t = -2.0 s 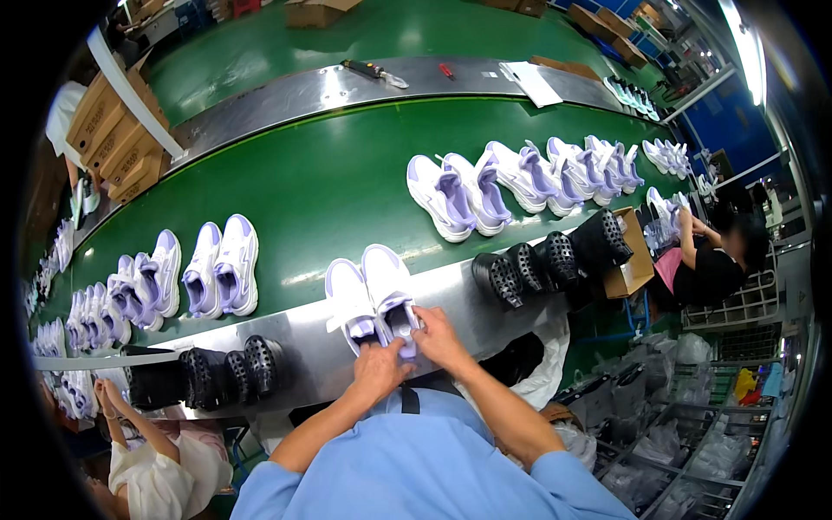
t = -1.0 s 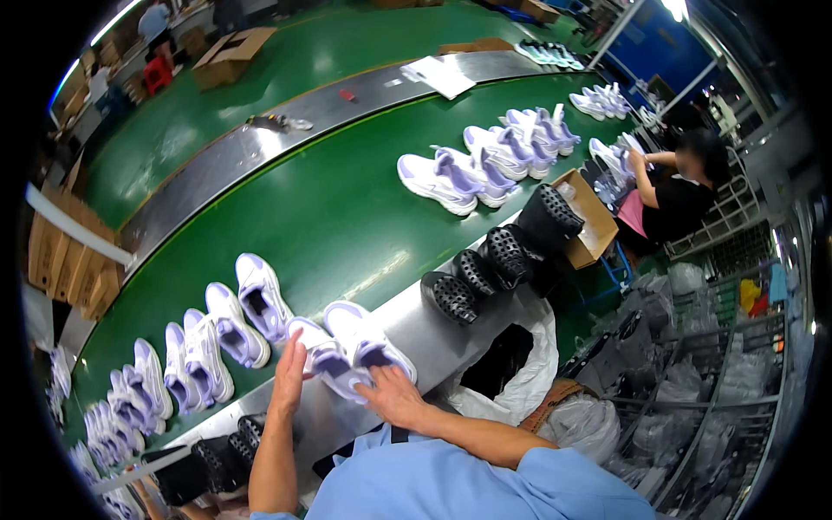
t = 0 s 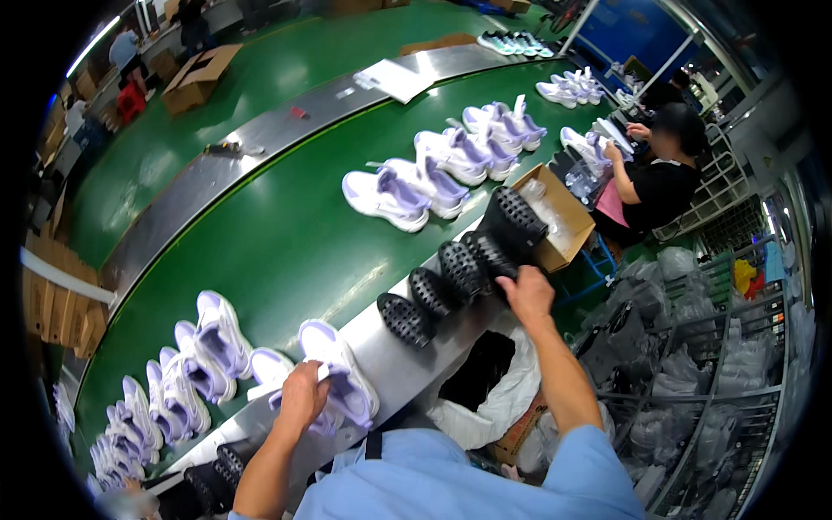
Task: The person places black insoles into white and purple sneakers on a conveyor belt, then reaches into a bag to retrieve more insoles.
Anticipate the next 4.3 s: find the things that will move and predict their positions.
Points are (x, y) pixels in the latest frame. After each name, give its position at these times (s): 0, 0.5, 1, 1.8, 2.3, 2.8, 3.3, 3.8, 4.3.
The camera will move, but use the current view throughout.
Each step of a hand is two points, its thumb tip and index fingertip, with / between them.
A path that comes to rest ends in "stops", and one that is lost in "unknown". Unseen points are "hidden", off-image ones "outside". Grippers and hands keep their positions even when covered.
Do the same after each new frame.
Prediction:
white and purple sneaker: (286, 385) (286, 385) (286, 385) (302, 379) (268, 416) (268, 416) (291, 376) (310, 365) (314, 373)
white and purple sneaker: (339, 370) (337, 365) (366, 354) (362, 339) (375, 324) stops
black perforated insole: (494, 259) (371, 407) (370, 372) (365, 359) hidden hidden hidden hidden hidden
black perforated insole: hidden hidden hidden hidden (208, 493) (263, 447) (335, 422) (346, 375) hidden
left hand: (328, 382)/(322, 367) (335, 367)/(329, 362) (368, 380)/(350, 337) (345, 412)/(332, 403) (219, 506)/(209, 509) (289, 488)/(260, 483) (329, 394)/(315, 383) (333, 370)/(330, 369) (327, 379)/(318, 373)
right hand: (501, 279)/(522, 275) (387, 420)/(407, 420) (384, 385)/(394, 362) (367, 369)/(379, 351) (361, 436)/(368, 430) (273, 458)/(274, 442) (346, 449)/(363, 416) (350, 381)/(357, 369) (336, 390)/(337, 381)

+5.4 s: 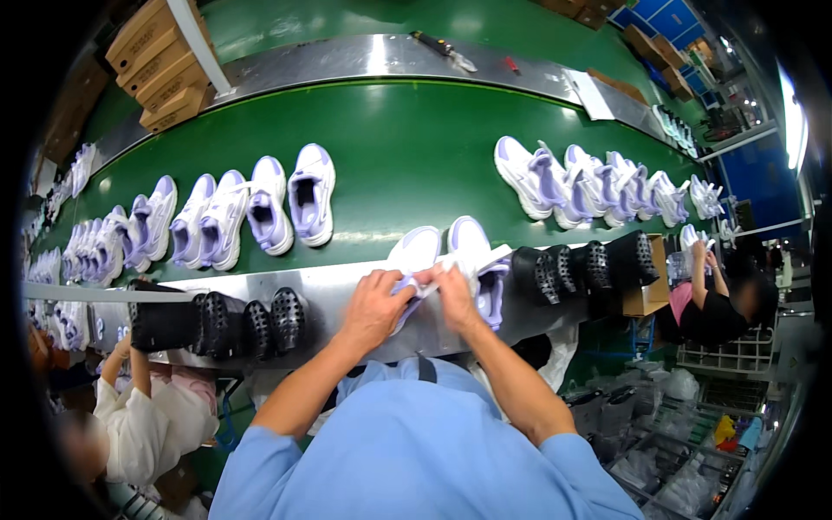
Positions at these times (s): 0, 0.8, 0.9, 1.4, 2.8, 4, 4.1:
white and purple sneaker: (410, 269) (408, 287) (408, 284) (399, 306) (390, 278) stops
white and purple sneaker: (478, 266) (478, 266) (478, 266) (478, 266) (472, 278) (448, 266) (448, 266)
left hand: (406, 304)/(410, 290) (388, 321)/(378, 300) (374, 319)/(369, 291) (366, 308)/(394, 274) (449, 283)/(445, 279) (448, 305)/(434, 305) (447, 303)/(433, 304)
right hand: (433, 267)/(423, 275) (418, 286)/(415, 282) (424, 294)/(425, 286) (420, 316)/(425, 315) (475, 301)/(468, 288) (441, 308)/(446, 309) (441, 309)/(445, 310)

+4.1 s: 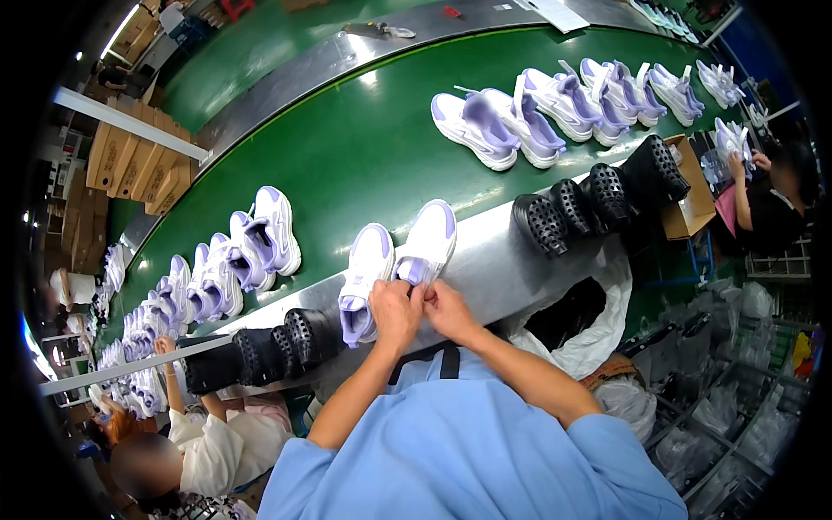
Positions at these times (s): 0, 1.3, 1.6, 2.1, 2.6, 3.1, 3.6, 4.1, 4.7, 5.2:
white and purple sneaker: (365, 281) (365, 281) (365, 281) (373, 275) (312, 201) (306, 214) stops
white and purple sneaker: (425, 248) (425, 247) (422, 242) (413, 262) (355, 189) (344, 194) stops
white and purple sneaker: (473, 130) (473, 130) (473, 130) (473, 130) (473, 137) (461, 154) (417, 270) (422, 274) (419, 259) (419, 259)
white and purple sneaker: (525, 129) (525, 129) (525, 129) (525, 129) (515, 127) (496, 128) (450, 240) (450, 240) (468, 241) (492, 231)
black perforated insole: hidden hidden hidden hidden hidden hidden hidden (630, 193) (521, 297) (506, 260)
left hand: (424, 290)/(411, 295) (420, 279)/(415, 269) (418, 282)/(412, 270) (416, 331)/(418, 307) (352, 253)/(341, 224) (420, 303)/(411, 282) (379, 271)/(361, 249) (428, 246)/(415, 227) (450, 242)/(444, 240) (488, 251)/(494, 244)
right hand: (425, 297)/(432, 295) (451, 279)/(461, 276) (442, 275)/(450, 267) (444, 273)/(450, 259) (540, 150)/(534, 144) (494, 163)/(497, 159) (552, 266)/(553, 267) (630, 214)/(645, 215) (542, 313)/(553, 324) (500, 269)/(516, 263)

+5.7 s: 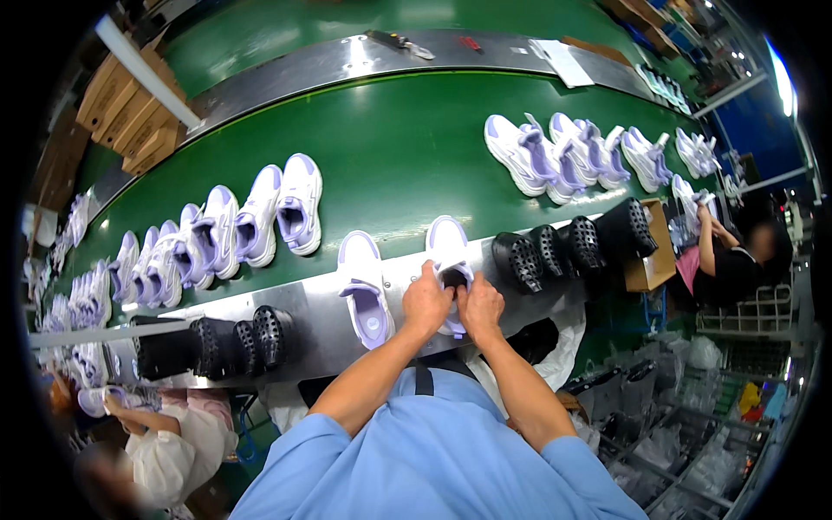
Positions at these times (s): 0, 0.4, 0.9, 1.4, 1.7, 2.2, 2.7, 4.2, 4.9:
white and purple sneaker: (364, 287) (380, 278) (410, 267) (410, 267) (410, 267) (417, 256) (400, 283) (414, 285) (427, 282)
white and purple sneaker: (450, 266) (437, 275) (446, 275) (466, 260) stops
black perforated insole: hidden hidden (195, 345) (208, 355) (378, 328) (431, 318) (434, 302) hidden hidden
left hand: (450, 293)/(429, 263) (379, 313)/(374, 288) (210, 365)/(202, 364) (238, 391)/(213, 385) (387, 349)/(353, 300) (418, 267)/(405, 261) (415, 274)/(405, 272) (409, 320)/(393, 286) (424, 308)/(431, 289)
right hand: (461, 289)/(474, 285) (450, 290)/(464, 282) (445, 334)/(458, 336) (375, 347)/(384, 328) (381, 336)/(378, 332) (439, 340)/(468, 333) (450, 319)/(469, 315) (418, 293)/(415, 281) (448, 269)/(445, 274)

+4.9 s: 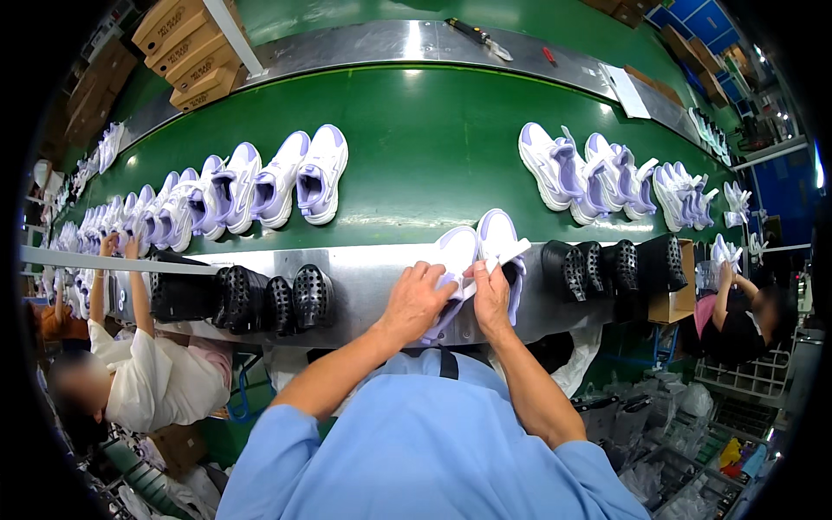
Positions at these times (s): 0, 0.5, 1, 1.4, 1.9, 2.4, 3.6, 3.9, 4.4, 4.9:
white and purple sneaker: (449, 276) (443, 281) (438, 278) (430, 286) (427, 300) (423, 266) stops
white and purple sneaker: (502, 260) (502, 260) (502, 260) (502, 260) (502, 260) (514, 267) (490, 268) (493, 268) (488, 274) (491, 276)
left hand: (442, 302)/(453, 282) (430, 322)/(426, 294) (412, 321)/(408, 293) (383, 294)/(409, 258) (391, 295)/(426, 269) (409, 313)/(401, 290) (478, 301)/(487, 290) (477, 314)/(484, 302) (475, 304)/(459, 306) (470, 297)/(457, 305)
right hand: (474, 265)/(468, 270) (462, 276)/(457, 271) (461, 295)/(462, 288) (450, 301)/(454, 301) (429, 305)/(444, 305) (524, 290)/(537, 282) (480, 300)/(485, 306) (476, 302)/(481, 307) (500, 292)/(494, 298) (495, 286)/(497, 298)

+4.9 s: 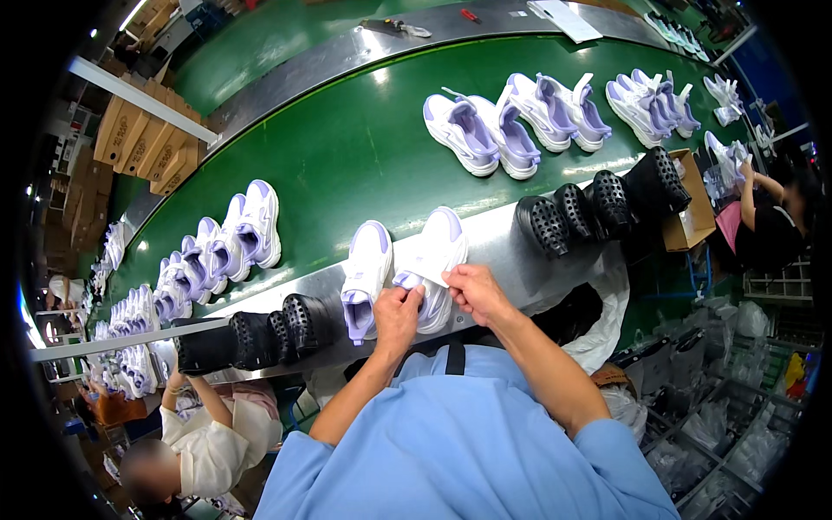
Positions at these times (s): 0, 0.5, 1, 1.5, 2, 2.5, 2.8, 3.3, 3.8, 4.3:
white and purple sneaker: (367, 277) (367, 277) (369, 272) (363, 263) (359, 233) (316, 208) stops
white and purple sneaker: (433, 264) (434, 256) (420, 259) (414, 265) (410, 227) (360, 178) stops
white and purple sneaker: (460, 134) (460, 134) (460, 134) (460, 134) (460, 134) (460, 134) (452, 142) (424, 267) (428, 273) (425, 277)
white and purple sneaker: (507, 136) (507, 136) (507, 136) (507, 136) (507, 136) (494, 125) (485, 127) (463, 235) (467, 241) (465, 242)
black perforated insole: hidden hidden hidden hidden hidden hidden hidden hidden (632, 203) (647, 279)
left hand: (421, 290)/(414, 300) (430, 293)/(422, 300) (389, 330)/(394, 308) (399, 323)/(392, 313) (392, 272)/(379, 266) (350, 303)/(344, 290) (401, 343)/(397, 331) (447, 254)/(426, 210) (441, 241)/(429, 238) (445, 240)/(432, 234)
right hand: (441, 272)/(447, 284) (444, 288)/(451, 293) (435, 297)/(439, 281) (430, 294)/(429, 289) (477, 250)/(484, 232) (512, 161)/(501, 143) (485, 175)/(471, 163) (477, 305)/(474, 290) (634, 224)/(650, 221) (641, 305)/(648, 317)

